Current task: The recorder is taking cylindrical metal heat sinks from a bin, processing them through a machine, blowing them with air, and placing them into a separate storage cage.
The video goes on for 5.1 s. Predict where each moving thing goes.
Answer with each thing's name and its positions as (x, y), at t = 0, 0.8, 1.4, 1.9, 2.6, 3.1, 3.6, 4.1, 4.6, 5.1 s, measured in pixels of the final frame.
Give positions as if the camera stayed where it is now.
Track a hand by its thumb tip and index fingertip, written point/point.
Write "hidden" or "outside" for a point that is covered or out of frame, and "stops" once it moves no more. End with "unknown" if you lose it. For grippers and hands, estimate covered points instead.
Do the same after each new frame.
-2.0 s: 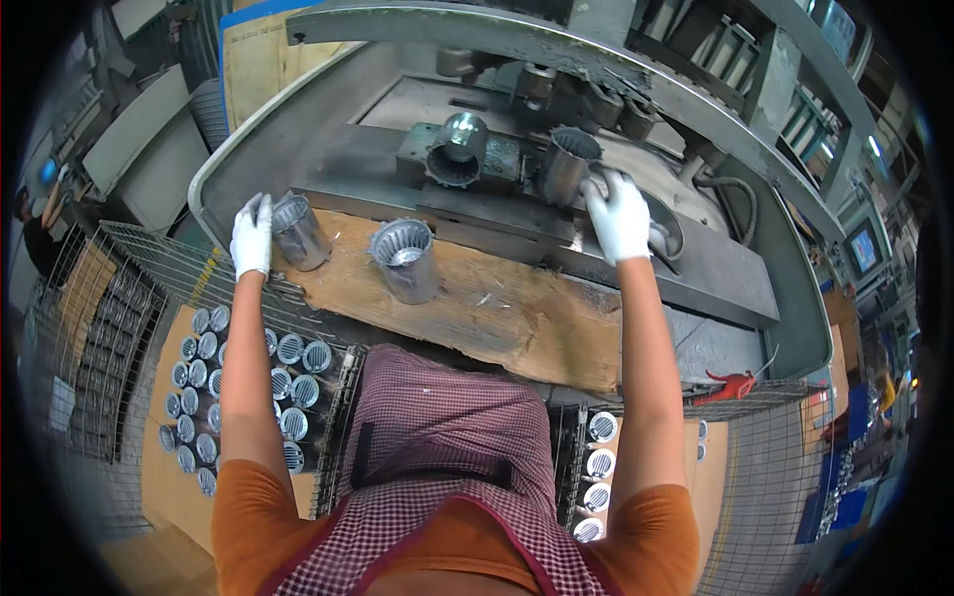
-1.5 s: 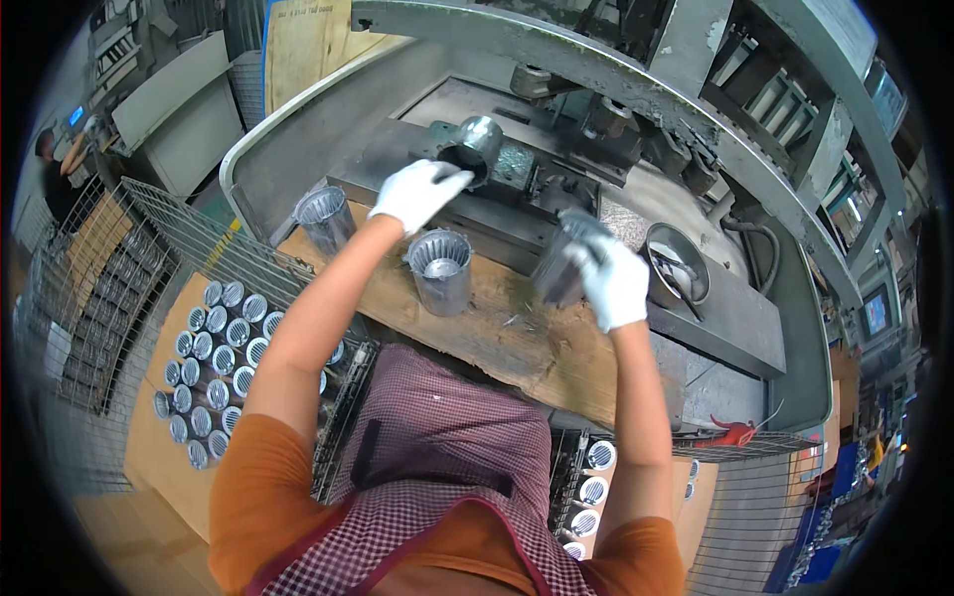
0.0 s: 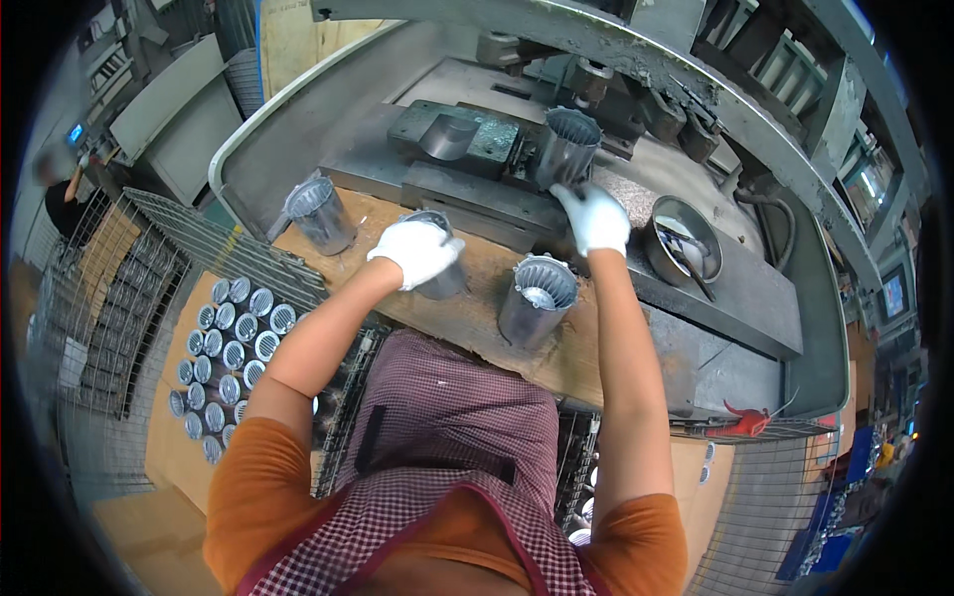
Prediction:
finned cylindrical metal heat sink: (537, 302) (537, 302) (550, 289) (568, 320) (546, 313) (526, 314) (535, 331) (529, 289) stops
finned cylindrical metal heat sink: (431, 253) (451, 126) (446, 135) stops
red air blow gun: (748, 423) (748, 423) (754, 425) (603, 381) (583, 376) (599, 385) (762, 423) (742, 429) stops
left hand: (464, 245)/(435, 244) (476, 147)/(455, 145) (566, 324)/(534, 246) (560, 341)/(598, 306) (548, 338)/(564, 298) (532, 347)/(527, 284) (553, 381)/(529, 295) (509, 282)/(489, 224) (475, 265)/(465, 236) (483, 265)/(476, 245)
right hand: (562, 195)/(581, 206) (732, 381)/(727, 381) (748, 411)/(761, 418) (581, 385)/(595, 371) (563, 383)/(584, 384) (572, 390)/(590, 388) (754, 406)/(773, 405) (695, 308)/(734, 306) (703, 271)/(708, 273) (691, 268)/(698, 258)

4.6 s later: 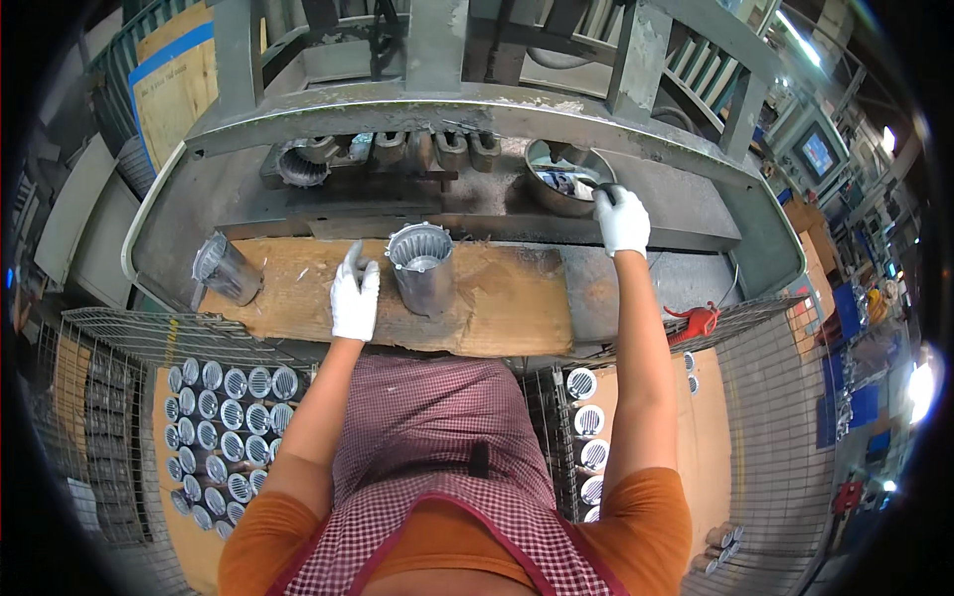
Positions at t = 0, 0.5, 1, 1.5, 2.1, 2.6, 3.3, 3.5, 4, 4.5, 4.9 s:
finned cylindrical metal heat sink: (422, 268) (422, 268) (422, 268) (422, 268) (437, 269) (589, 380) (607, 565) (590, 569) hidden hidden hidden
finned cylindrical metal heat sink: (227, 268) (227, 268) (227, 268) (227, 268) (227, 268) (227, 268) (227, 268) (227, 268) (227, 268) (227, 268) (271, 253)
dark-handled brush: (590, 183) (557, 179) (394, 114) (476, 96) (578, 189) hidden hidden hidden hidden (575, 191) (575, 191)
left hand: (373, 266)/(356, 243) (379, 263)/(368, 248) (380, 264)/(372, 251) (378, 265)/(373, 253) (433, 313)/(413, 284) (523, 384)/(536, 331) (459, 306)/(457, 278) (462, 304)/(458, 278) (474, 322)/(467, 294) (287, 242)/(261, 220) (296, 246)/(287, 244)
right hand: (594, 193)/(602, 193) (574, 192)/(579, 181) (394, 125)/(407, 111) (492, 111)/(499, 110) (586, 196)/(604, 184) (631, 399)/(606, 366) (595, 560)/(624, 567) (581, 562)/(600, 567) (674, 352)/(695, 346) (659, 270)/(668, 273) (667, 263)/(674, 267)

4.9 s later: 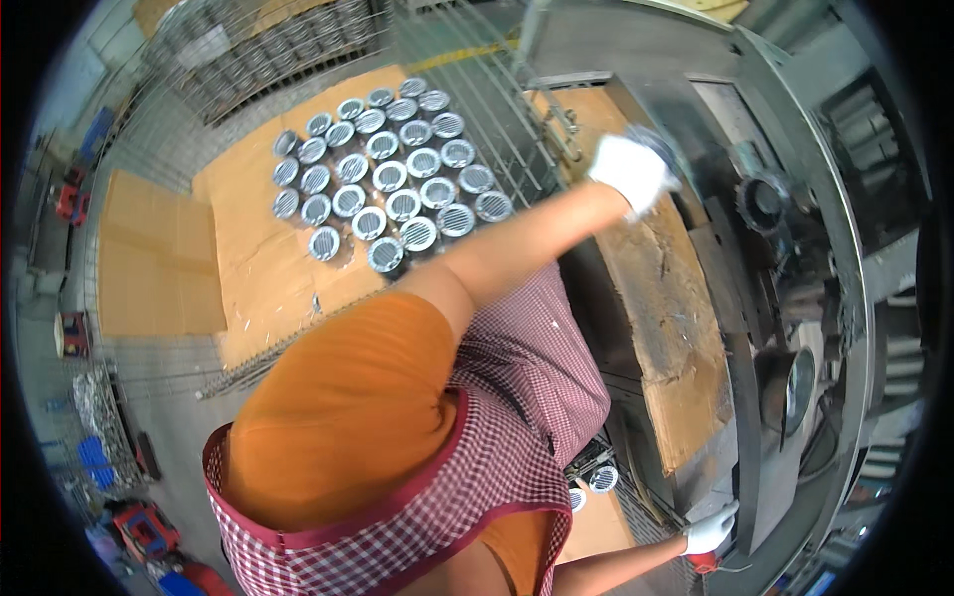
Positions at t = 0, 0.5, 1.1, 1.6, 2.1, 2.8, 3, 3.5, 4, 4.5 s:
finned cylindrical metal heat sink: (650, 158) (678, 246) stops
finned cylindrical metal heat sink: (386, 256) (386, 256) (381, 256) (449, 165) (653, 162) (619, 129) (592, 93) (580, 84) stops
left hand: (670, 182)/(660, 169) (550, 276)/(554, 252) (395, 276)/(382, 239) (449, 192)/(432, 127) (656, 177)/(652, 121) (603, 156)/(613, 131) (606, 97)/(593, 76) (482, 134)/(472, 122) (423, 259)/(410, 222) (417, 261)/(410, 217)

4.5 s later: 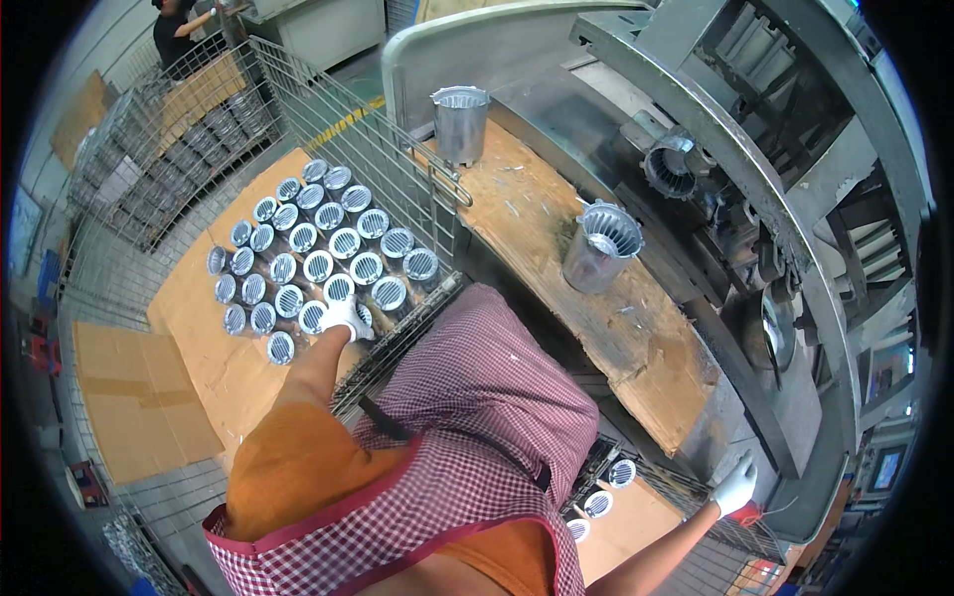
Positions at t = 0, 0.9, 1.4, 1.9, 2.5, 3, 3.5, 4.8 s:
finned cylindrical metal heat sink: (459, 124) (459, 124) (459, 124) (461, 115) (461, 111) (465, 112) (479, 119) (479, 119)
finned cylindrical metal heat sink: (359, 316) (552, 177) (530, 163) (520, 157) stops
left hand: (370, 336)/(351, 296) (550, 190)/(525, 132) (543, 190)/(540, 160) (520, 131)/(498, 103) (470, 112)/(451, 99) (468, 112)/(453, 98) (483, 124)/(470, 121) (484, 121)/(474, 118)
right hand: (751, 453)/(746, 459) (750, 451)/(745, 461) (748, 449)/(740, 461) (747, 453)/(737, 463) (750, 455)/(737, 467) (747, 453)/(737, 464) (746, 454)/(737, 464) (758, 232)/(766, 228)

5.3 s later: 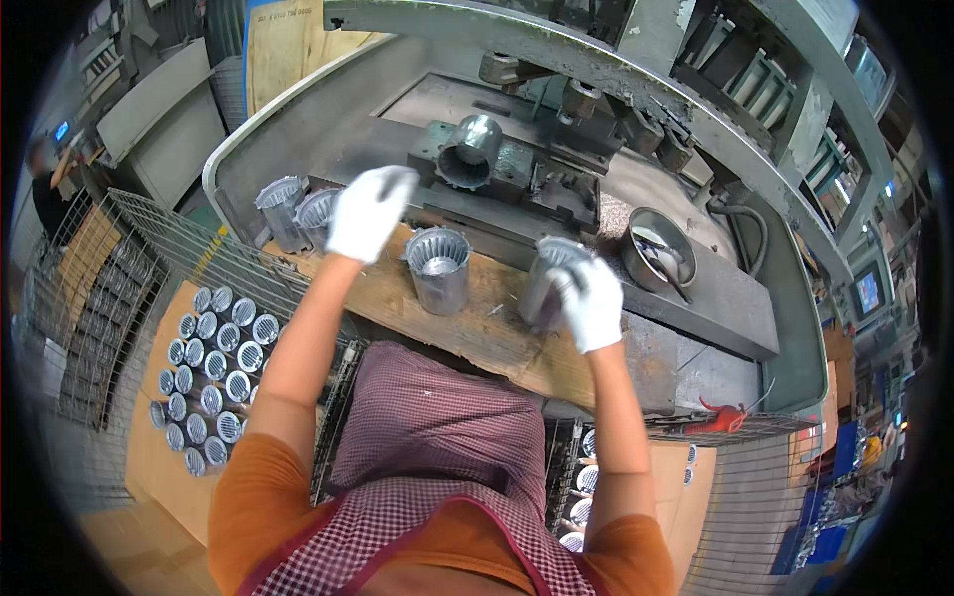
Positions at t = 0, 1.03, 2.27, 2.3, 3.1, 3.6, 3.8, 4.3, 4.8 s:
finned cylindrical metal heat sink: (553, 283) (533, 308) (533, 308) (533, 308) (533, 308) (533, 308) (554, 301) (549, 322) (541, 320)
finned cylindrical metal heat sink: (468, 152) (554, 167) (553, 183) stops
finned cylindrical metal heat sink: (438, 270) (438, 270) (430, 139) (431, 139) (431, 150) stops
red air blow gun: (723, 420) (723, 420) (723, 420) (723, 420) (723, 420) (732, 420) (735, 424) (583, 397) (568, 386)
left hand: (408, 180)/(403, 173) (550, 183)/(545, 159) (443, 138)/(436, 134) (446, 138)/(434, 133) (463, 165)/(439, 162) (537, 318)/(511, 244) (563, 332)/(567, 283) (548, 351)/(572, 326) (543, 348)/(553, 322)
right hand: (553, 274)/(563, 272) (537, 205)/(556, 207) (701, 375)/(701, 380) (702, 376)/(701, 380) (705, 379)/(702, 386) (725, 404)/(739, 408) (728, 408)/(737, 405) (560, 398)/(570, 385) (546, 390)/(559, 380)

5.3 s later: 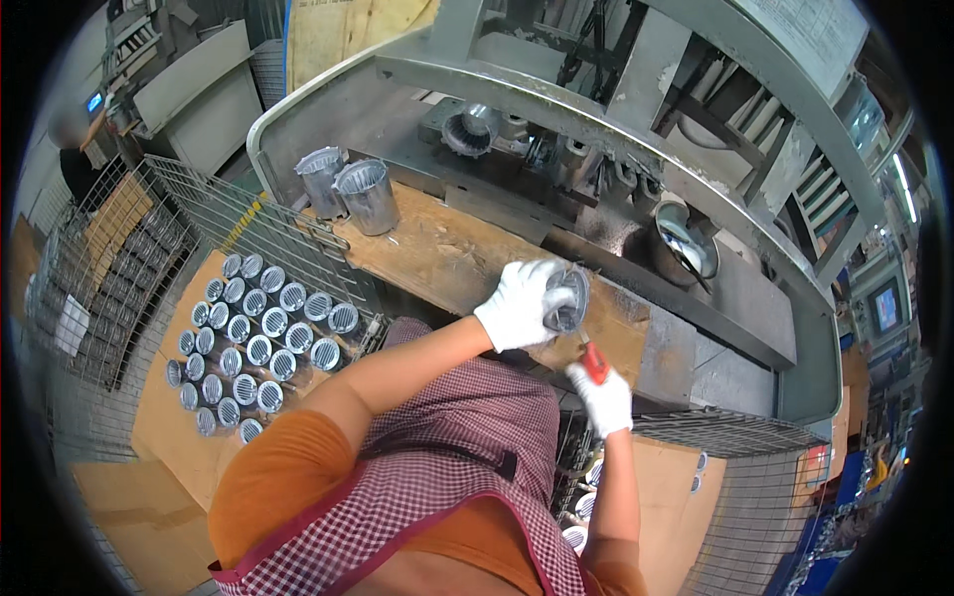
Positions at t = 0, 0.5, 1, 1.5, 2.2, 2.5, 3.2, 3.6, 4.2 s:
finned cylindrical metal heat sink: (560, 297) (561, 297) (526, 257) (532, 273) (537, 275) (537, 275) (553, 301) (583, 358) (626, 489)
red air blow gun: (595, 362) (601, 355) (749, 386) (737, 416) stops
dark-handled brush: (686, 261) (686, 261) (686, 261) (686, 261) (601, 143) (680, 165) (688, 267) (688, 267) hidden
left hand: (558, 327)/(570, 299) (554, 331)/(565, 304) (531, 286)/(512, 255) (508, 287)/(499, 248) (513, 287)/(501, 249) (512, 285)/(501, 246) (537, 340)/(530, 305) (556, 413)/(555, 363) (538, 325)/(537, 288)
right hand: (571, 369)/(585, 363) (583, 359)/(596, 368) (731, 378)/(738, 378) (710, 332)/(750, 330) (607, 166)/(614, 163) (686, 181)/(690, 185) (695, 312)/(723, 301) (623, 386)/(628, 363) (638, 502)/(633, 494)

